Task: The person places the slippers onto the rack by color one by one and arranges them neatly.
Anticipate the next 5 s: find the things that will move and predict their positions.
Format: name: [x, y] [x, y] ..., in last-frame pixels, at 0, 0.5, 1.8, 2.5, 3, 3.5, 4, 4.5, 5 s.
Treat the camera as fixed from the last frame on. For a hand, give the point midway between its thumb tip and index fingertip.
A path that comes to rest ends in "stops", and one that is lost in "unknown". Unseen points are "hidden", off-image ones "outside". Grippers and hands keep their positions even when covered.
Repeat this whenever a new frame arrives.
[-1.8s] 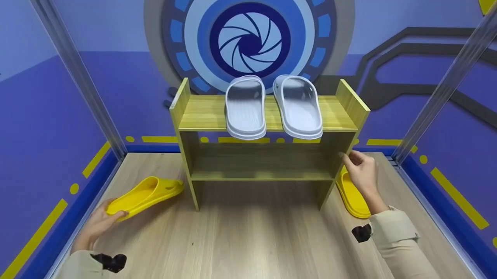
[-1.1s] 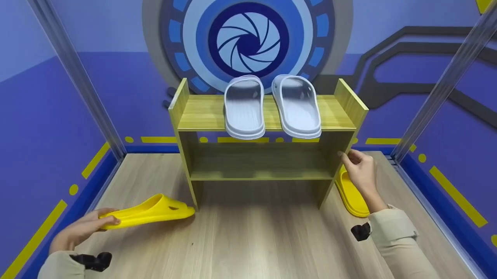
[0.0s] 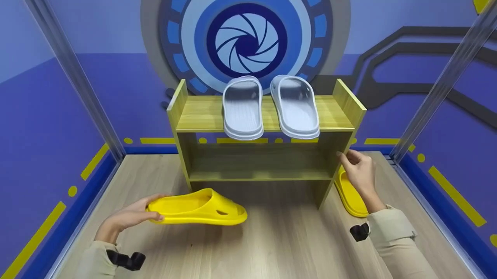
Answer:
yellow slipper: [197, 209] [215, 199] [225, 170] [231, 167] [234, 166] [235, 162] stops
left hand: [171, 208] [186, 199] [207, 188] [225, 190] [234, 189] [236, 183] [234, 181] [196, 166] [186, 155]

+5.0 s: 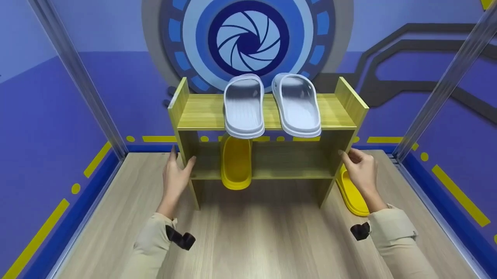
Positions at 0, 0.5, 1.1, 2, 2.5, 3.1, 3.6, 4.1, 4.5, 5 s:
right hand: [343, 153] [343, 153] [343, 153] [359, 159] [367, 178] [365, 196] [364, 202] stops

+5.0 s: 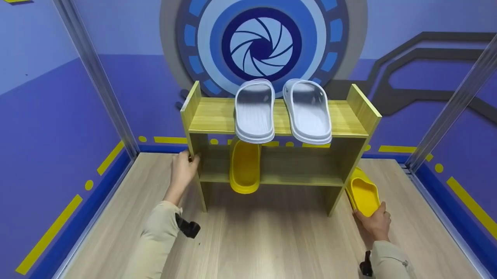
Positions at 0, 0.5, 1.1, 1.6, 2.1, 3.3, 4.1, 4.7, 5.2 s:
yellow slipper: [363, 192] [363, 191] [364, 194] [366, 197] [372, 199] [377, 216] [344, 227] [326, 216] [327, 194]
right hand: [373, 210] [373, 208] [375, 210] [381, 211] [393, 210] [407, 218] [372, 225] [358, 217] [361, 204]

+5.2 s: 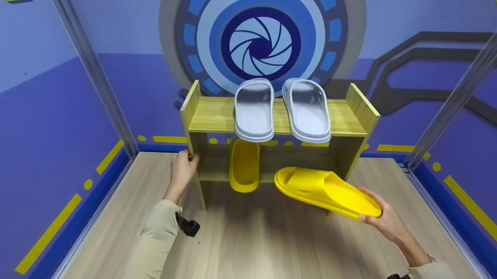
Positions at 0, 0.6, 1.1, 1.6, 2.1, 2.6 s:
yellow slipper: [326, 192] [318, 178] [313, 172] [304, 169] [295, 166] [291, 164]
right hand: [359, 203] [345, 195] [335, 191] [322, 190] [306, 189] [300, 186]

